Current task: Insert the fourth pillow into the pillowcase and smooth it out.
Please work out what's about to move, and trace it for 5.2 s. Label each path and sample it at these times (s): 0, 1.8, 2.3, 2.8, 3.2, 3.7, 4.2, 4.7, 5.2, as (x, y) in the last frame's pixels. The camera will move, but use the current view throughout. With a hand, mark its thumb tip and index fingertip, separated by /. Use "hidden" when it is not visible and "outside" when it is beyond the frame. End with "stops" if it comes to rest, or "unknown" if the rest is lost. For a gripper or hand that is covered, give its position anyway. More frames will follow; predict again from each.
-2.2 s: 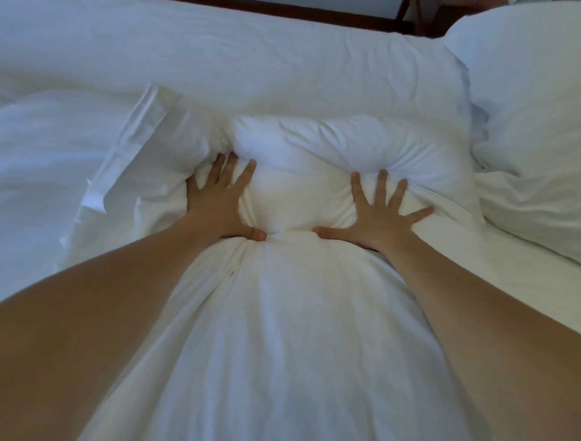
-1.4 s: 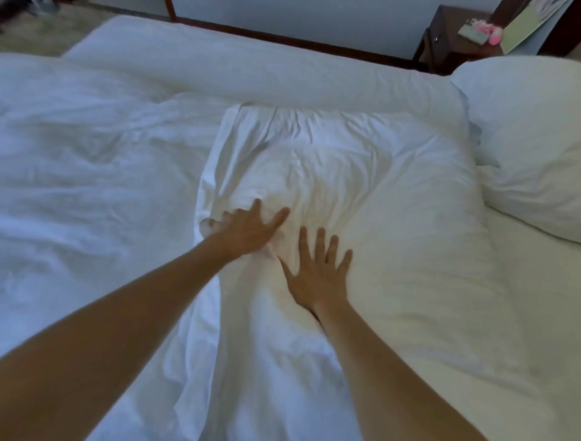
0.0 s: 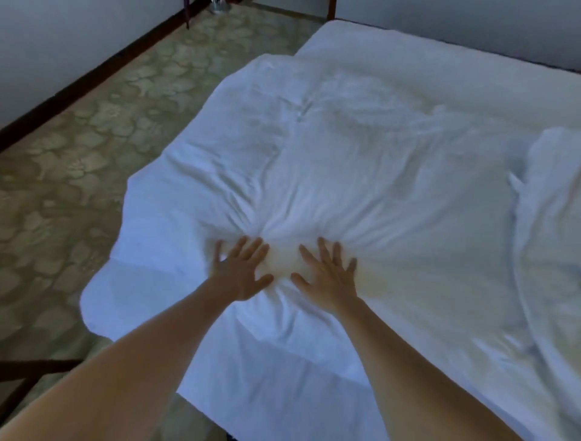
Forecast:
white duvet: (354, 218) outside outside outside (575, 309) outside (510, 192) (471, 200) (510, 251)
left hand: (272, 271)/(265, 240) (511, 382)/(530, 347) outside/(563, 400) (532, 341)/(503, 284) (480, 379)/(451, 293) (524, 197)/(522, 156) (479, 186)/(480, 133) (470, 188)/(468, 143) (493, 235)/(474, 205)

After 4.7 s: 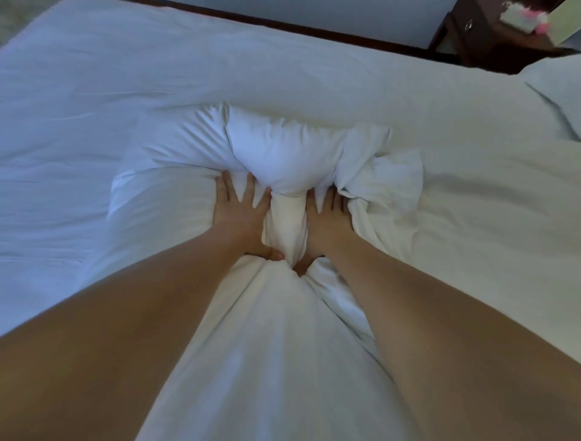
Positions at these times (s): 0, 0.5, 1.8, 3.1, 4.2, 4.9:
white duvet: (295, 264) (325, 415) outside outside outside outside
left hand: (286, 252)/(269, 179) (285, 414)/(261, 331) outside unknown
right hand: (298, 235)/(312, 182) (306, 406)/(343, 331) outside unknown

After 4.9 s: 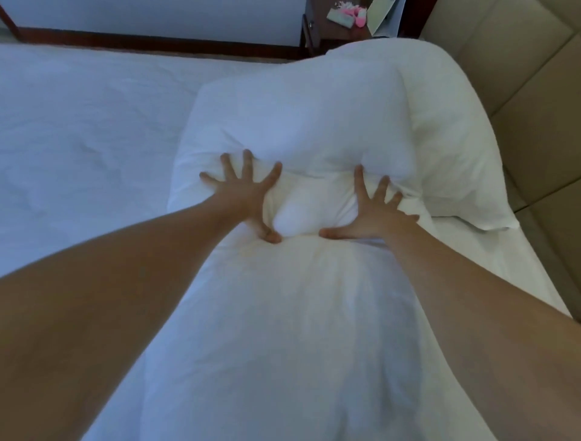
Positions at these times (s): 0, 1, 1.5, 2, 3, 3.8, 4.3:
white duvet: (295, 250) (291, 249) (294, 264) (295, 263) (306, 280) (440, 306) (432, 296)
left hand: (278, 244)/(279, 163) (298, 227)/(288, 168) (290, 279)/(249, 220) (259, 301)/(174, 269) (290, 359)/(238, 383) (567, 368)/(525, 330) outside
right hand: (319, 234)/(358, 166) (308, 209)/(351, 172) (379, 256)/(430, 255) (375, 296)/(428, 311) (551, 363)/(530, 356) outside outside

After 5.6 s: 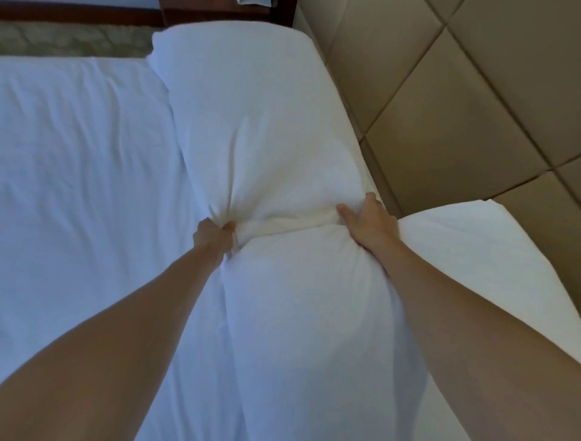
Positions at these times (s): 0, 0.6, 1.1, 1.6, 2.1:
white pillow: (263, 132) (269, 60) hidden hidden hidden
left hand: (233, 222)/(216, 228) outside unknown
right hand: (340, 205)/(365, 200) (434, 18)/(406, 39) unknown

